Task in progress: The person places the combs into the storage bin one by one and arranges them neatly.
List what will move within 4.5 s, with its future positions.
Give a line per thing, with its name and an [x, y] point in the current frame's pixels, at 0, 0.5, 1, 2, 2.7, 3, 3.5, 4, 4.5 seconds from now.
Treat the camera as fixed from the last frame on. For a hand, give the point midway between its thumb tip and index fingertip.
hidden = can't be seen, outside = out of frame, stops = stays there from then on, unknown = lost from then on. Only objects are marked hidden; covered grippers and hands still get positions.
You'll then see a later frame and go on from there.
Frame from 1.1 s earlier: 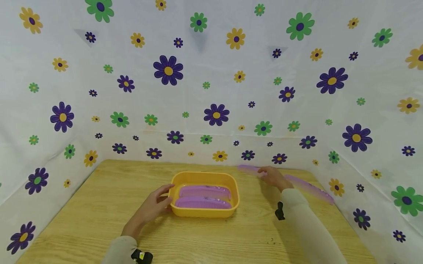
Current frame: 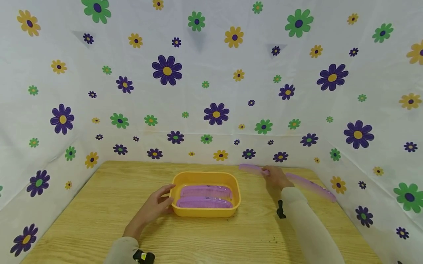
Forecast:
translucent purple comb: [260, 172] [260, 173] [261, 174] [261, 175] [258, 173] [256, 173] [254, 173] [254, 170] [250, 169]

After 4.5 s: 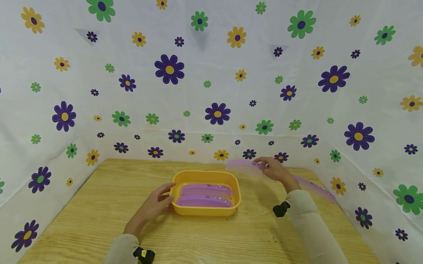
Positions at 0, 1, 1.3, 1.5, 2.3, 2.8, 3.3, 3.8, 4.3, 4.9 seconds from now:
translucent purple comb: [251, 169] [242, 172] [238, 173] [236, 173] [227, 177] [221, 178] [218, 179] [214, 181] [212, 182] [210, 184]
right hand: [257, 165] [249, 168] [246, 168] [244, 169] [235, 172] [230, 174] [227, 175] [224, 175] [220, 176] [217, 177]

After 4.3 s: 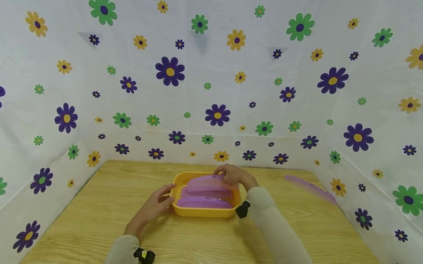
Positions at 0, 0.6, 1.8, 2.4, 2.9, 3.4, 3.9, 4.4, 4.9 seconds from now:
translucent purple comb: [212, 183] [211, 185] [207, 185] [207, 187] [207, 188] stops

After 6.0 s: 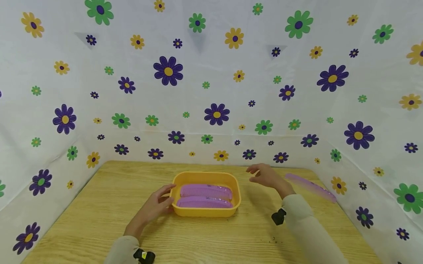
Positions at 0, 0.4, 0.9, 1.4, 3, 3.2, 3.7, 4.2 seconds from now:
translucent purple comb: [311, 187] [311, 187] [311, 187] [311, 187] [310, 186] [310, 185] [308, 189] [303, 188]
right hand: [247, 175] [262, 177] [277, 179] [291, 181] [309, 184] [310, 185] [309, 189] [304, 184]

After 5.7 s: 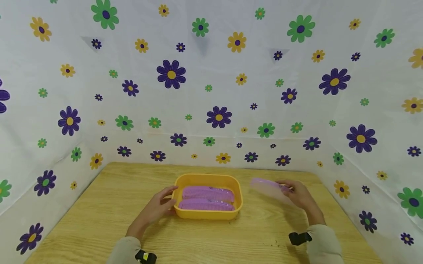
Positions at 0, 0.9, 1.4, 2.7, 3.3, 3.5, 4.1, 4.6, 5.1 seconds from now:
translucent purple comb: [274, 190] [266, 187] [264, 185] [259, 185] [251, 185] [247, 186] [239, 187] [233, 186] [229, 186]
right hand: [278, 185] [271, 183] [269, 181] [263, 181] [256, 180] [252, 181] [245, 181] [239, 180] [235, 180]

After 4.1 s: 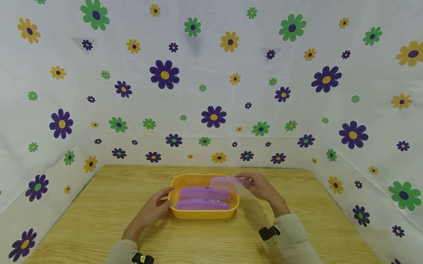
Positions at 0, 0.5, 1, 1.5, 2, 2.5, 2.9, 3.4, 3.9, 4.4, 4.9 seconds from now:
translucent purple comb: [235, 186] [229, 185] [225, 185] [221, 185] [216, 187] [209, 188] [206, 190] [204, 192] [204, 194] [204, 196] [204, 198]
right hand: [241, 179] [235, 179] [231, 179] [227, 180] [222, 181] [216, 183] [213, 183] [211, 186] [211, 188] [209, 189] [209, 191]

